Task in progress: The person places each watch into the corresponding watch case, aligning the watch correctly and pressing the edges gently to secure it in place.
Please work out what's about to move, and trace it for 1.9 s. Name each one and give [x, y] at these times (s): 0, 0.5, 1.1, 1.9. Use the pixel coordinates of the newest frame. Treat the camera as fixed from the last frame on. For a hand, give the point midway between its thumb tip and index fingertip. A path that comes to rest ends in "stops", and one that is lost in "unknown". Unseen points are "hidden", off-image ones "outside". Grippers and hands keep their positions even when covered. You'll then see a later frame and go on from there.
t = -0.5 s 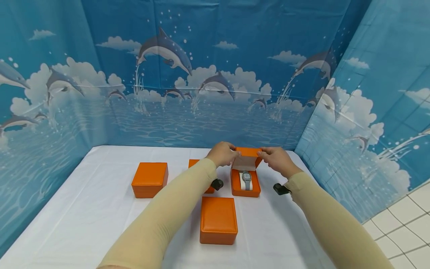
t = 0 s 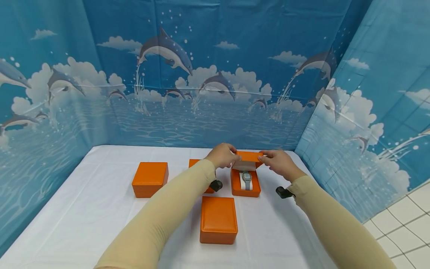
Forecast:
left hand: [246, 156] [247, 163] [248, 165] [247, 171]
right hand: [265, 155] [265, 163] [264, 165] [265, 173]

